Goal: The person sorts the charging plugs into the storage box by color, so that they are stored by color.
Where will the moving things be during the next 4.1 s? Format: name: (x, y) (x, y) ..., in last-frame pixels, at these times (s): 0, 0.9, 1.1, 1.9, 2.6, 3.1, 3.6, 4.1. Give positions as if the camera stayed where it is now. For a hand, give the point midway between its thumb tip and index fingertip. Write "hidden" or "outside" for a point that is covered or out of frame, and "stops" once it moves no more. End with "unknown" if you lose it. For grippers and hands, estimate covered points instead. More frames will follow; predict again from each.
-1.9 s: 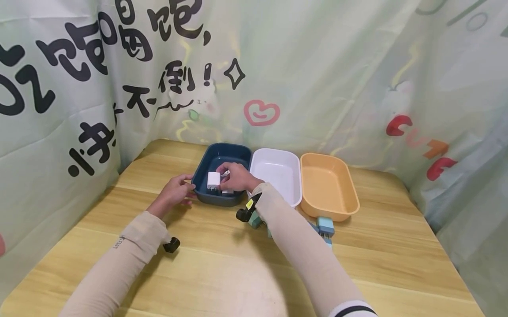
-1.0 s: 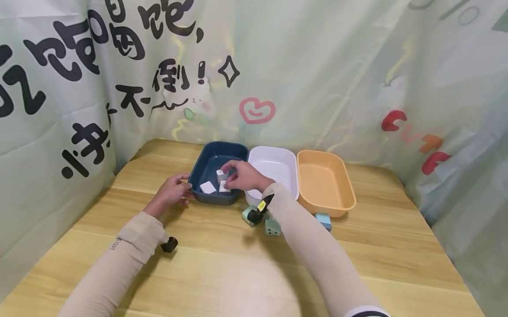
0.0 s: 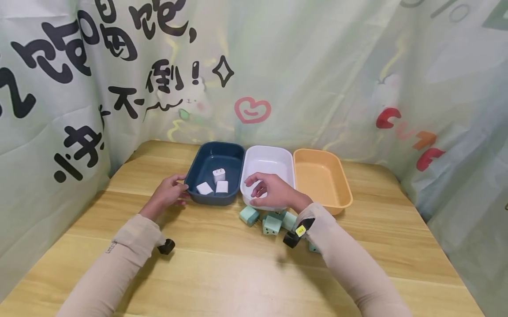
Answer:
mint green charging plug: (272, 224) (272, 224) (272, 224) (272, 224) (272, 221) (274, 220) (275, 214) (274, 207)
right hand: (252, 195) (280, 218) (282, 220) (282, 225) (277, 227) (280, 224) (280, 218) (280, 210)

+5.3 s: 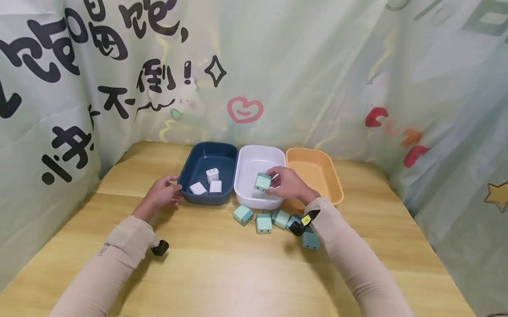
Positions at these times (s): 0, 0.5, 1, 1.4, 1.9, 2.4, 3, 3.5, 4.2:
mint green charging plug: (263, 182) (259, 176) (254, 173) (254, 170) (256, 170) (254, 179) stops
right hand: (270, 184) (265, 178) (261, 175) (261, 172) (262, 173) (264, 172) (267, 176) (268, 186) (271, 203)

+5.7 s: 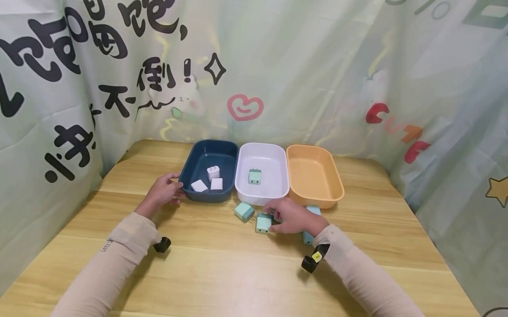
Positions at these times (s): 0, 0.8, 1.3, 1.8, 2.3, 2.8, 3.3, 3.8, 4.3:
mint green charging plug: (264, 224) (263, 224) (263, 220) (261, 216) (263, 209) (263, 195) (263, 185) (266, 178) (267, 173)
right hand: (271, 222) (268, 224) (267, 220) (268, 216) (268, 209) (269, 197) (270, 187) (272, 180) (273, 175)

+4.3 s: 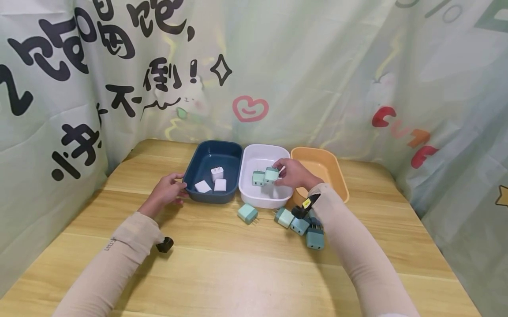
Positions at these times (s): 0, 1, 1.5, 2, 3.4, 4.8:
right hand: (278, 177) (278, 175) (279, 174) (279, 179) (293, 210) (283, 224)

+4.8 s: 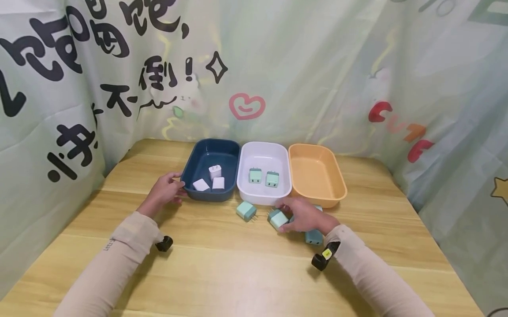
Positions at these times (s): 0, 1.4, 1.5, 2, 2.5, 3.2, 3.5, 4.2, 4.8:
mint green charging plug: (278, 220) (275, 213) (274, 212) (271, 201) (268, 189) (267, 178) (267, 174) (266, 164) (265, 162)
right hand: (281, 220) (281, 214) (281, 213) (277, 203) (275, 193) (274, 180) (274, 175) (272, 166) (271, 163)

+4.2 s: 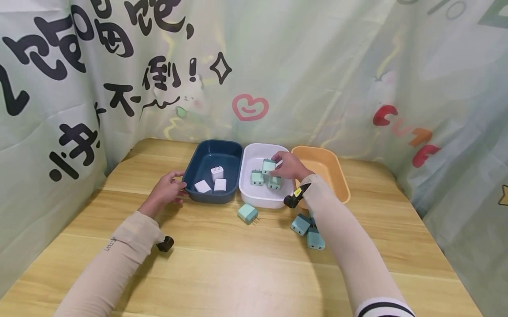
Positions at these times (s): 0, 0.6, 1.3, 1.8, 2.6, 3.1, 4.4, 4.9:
mint green charging plug: (248, 213) (248, 213) (248, 213) (248, 213) (248, 213) (248, 213) (238, 234) (240, 230)
right hand: (275, 168) (273, 165) (274, 163) (277, 165) (268, 187) (261, 208) (245, 235) (245, 231)

